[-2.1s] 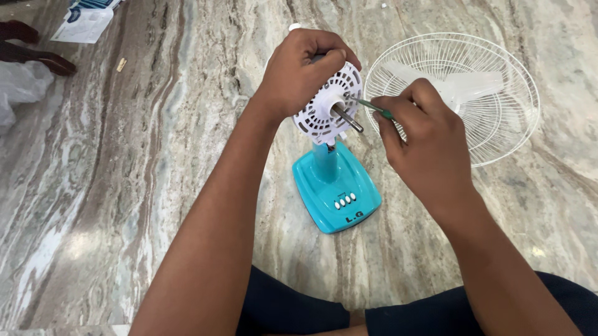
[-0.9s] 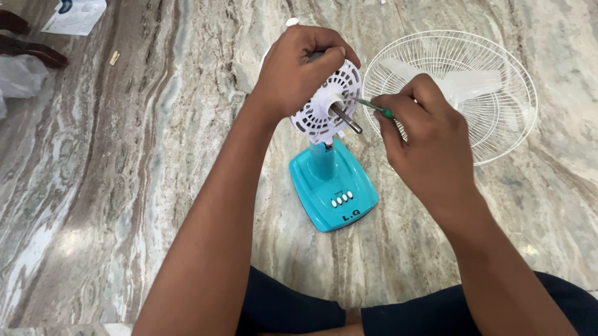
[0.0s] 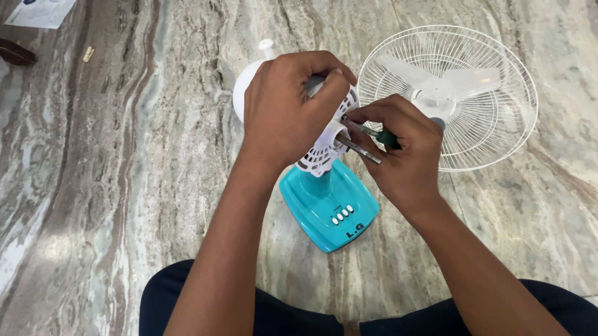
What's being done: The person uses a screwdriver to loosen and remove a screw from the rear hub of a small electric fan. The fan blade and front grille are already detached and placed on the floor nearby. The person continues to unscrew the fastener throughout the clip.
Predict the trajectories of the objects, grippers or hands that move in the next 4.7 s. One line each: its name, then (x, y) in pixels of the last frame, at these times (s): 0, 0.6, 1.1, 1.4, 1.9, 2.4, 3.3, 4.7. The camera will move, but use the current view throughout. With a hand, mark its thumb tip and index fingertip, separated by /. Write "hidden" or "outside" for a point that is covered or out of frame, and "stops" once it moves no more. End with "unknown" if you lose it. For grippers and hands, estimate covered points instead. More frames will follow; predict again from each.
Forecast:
teal and white table fan: (316, 170) (314, 176) (315, 177) (318, 177) (306, 165) (324, 167) (309, 168) (299, 174)
green-handled screwdriver: (377, 135) (370, 149) (374, 152) (429, 113) (387, 154) (406, 144) (364, 122) (371, 150)
small metal screw: (345, 118) (350, 125) (353, 130) (399, 101) hidden hidden hidden hidden
left hand: (338, 74)/(348, 80) (342, 82)/(350, 85) (343, 85)/(350, 86) (359, 101)/(348, 90) (311, 90)/(314, 73) (357, 115)/(357, 95) (334, 105)/(332, 88) (270, 46)/(255, 33)
right hand: (350, 128)/(351, 114) (343, 138)/(358, 116) (348, 135)/(365, 121) (401, 113)/(407, 109) (380, 163)/(384, 157) (399, 148)/(404, 143) (341, 140)/(342, 112) (378, 159)/(374, 140)

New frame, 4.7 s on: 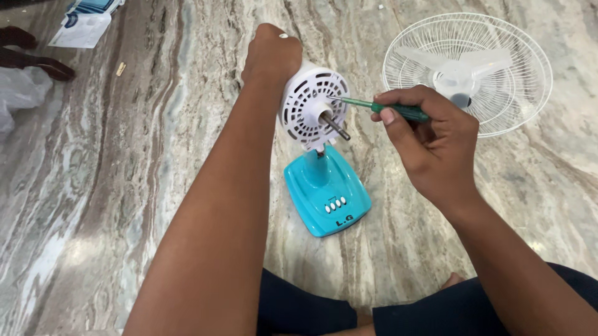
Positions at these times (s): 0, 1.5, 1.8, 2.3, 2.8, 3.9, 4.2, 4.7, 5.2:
green-handled screwdriver: (379, 107) (366, 110) (364, 111) (364, 112) (363, 109) (351, 107) (357, 108) (357, 111) (358, 116)
left hand: (291, 43)/(278, 35) (295, 52)/(309, 49) (295, 52)/(309, 50) (301, 50)/(301, 49) (303, 49)/(298, 45) (301, 47)/(296, 42) (300, 47)/(294, 41) (299, 47)/(291, 41) (315, 31)/(321, 31)
right hand: (385, 114)/(381, 99) (378, 126)/(380, 107) (378, 127)/(378, 110) (378, 127)/(379, 112) (385, 125)/(375, 112) (373, 121)/(356, 103) (367, 117)/(360, 103) (369, 118)/(362, 106) (367, 121)/(362, 111)

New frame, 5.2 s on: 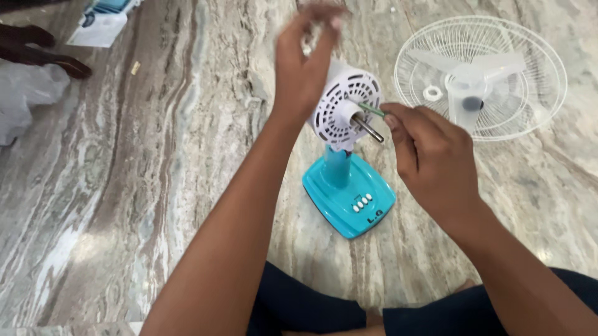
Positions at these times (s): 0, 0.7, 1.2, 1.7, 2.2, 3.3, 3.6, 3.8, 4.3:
teal and white table fan: (337, 157) (331, 155) (330, 158) (339, 159) (353, 149) (337, 151) stops
green-handled screwdriver: (378, 112) (377, 105) (372, 106) (370, 104) (377, 92) (382, 109) (381, 107) (379, 107) (370, 98)
left hand: (334, 21)/(339, 22) (335, 68)/(356, 71) (334, 66)/(355, 70) (355, 58)/(353, 62) (340, 35)/(357, 43) (342, 47)/(357, 56) (343, 49)/(356, 57) (343, 51)/(356, 58) (345, 51)/(359, 62)
right hand: (388, 117)/(383, 106) (383, 112)/(384, 103) (381, 108)/(383, 102) (381, 111)/(375, 108) (387, 104)/(383, 95) (376, 118)/(377, 104) (377, 116)/(376, 101) (374, 115)/(375, 103) (374, 105)/(378, 102)

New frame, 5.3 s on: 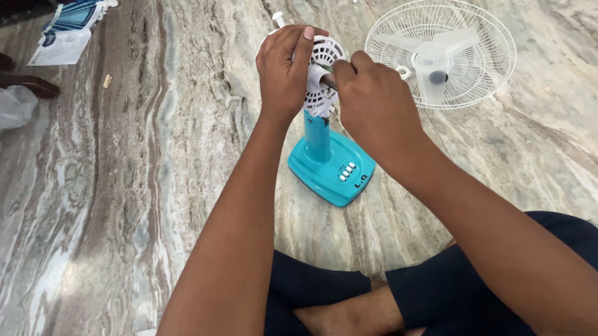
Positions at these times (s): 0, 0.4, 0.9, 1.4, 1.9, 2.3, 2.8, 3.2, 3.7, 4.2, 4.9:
green-handled screwdriver: (331, 69) (329, 65) (330, 66) (328, 66) (326, 64) (328, 67) (330, 68) (334, 79) (328, 76) (339, 76) (347, 72)
right hand: (340, 82)/(344, 76) (348, 80)/(333, 63) (339, 73)/(338, 72) (340, 74)/(331, 65) (344, 76)/(327, 67) (334, 71)/(346, 77) (334, 80)/(334, 74) (341, 87)/(344, 84) (339, 95)/(329, 79) (355, 90)/(349, 78) (363, 87)/(354, 69)

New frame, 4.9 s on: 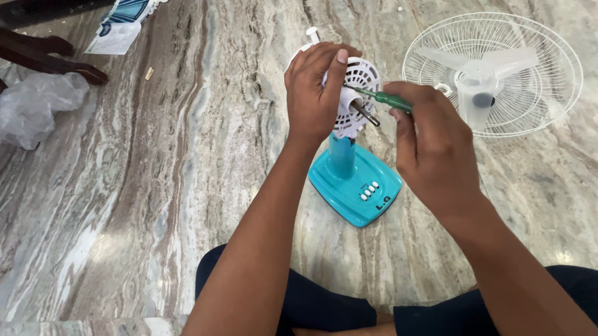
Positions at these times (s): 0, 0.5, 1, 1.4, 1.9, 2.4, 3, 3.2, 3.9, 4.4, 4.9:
green-handled screwdriver: (382, 98) (379, 101) (380, 94) (384, 94) (382, 95) (368, 96) (372, 99) (368, 99) (376, 102) (377, 103) (372, 102)
right hand: (398, 115)/(390, 95) (393, 113)/(389, 93) (394, 109)/(397, 97) (407, 104)/(403, 93) (406, 107)/(398, 94) (399, 123)/(373, 99) (390, 116)/(378, 96) (386, 121)/(375, 101) (388, 118)/(371, 105) (381, 111)/(377, 97) (379, 111)/(374, 96)

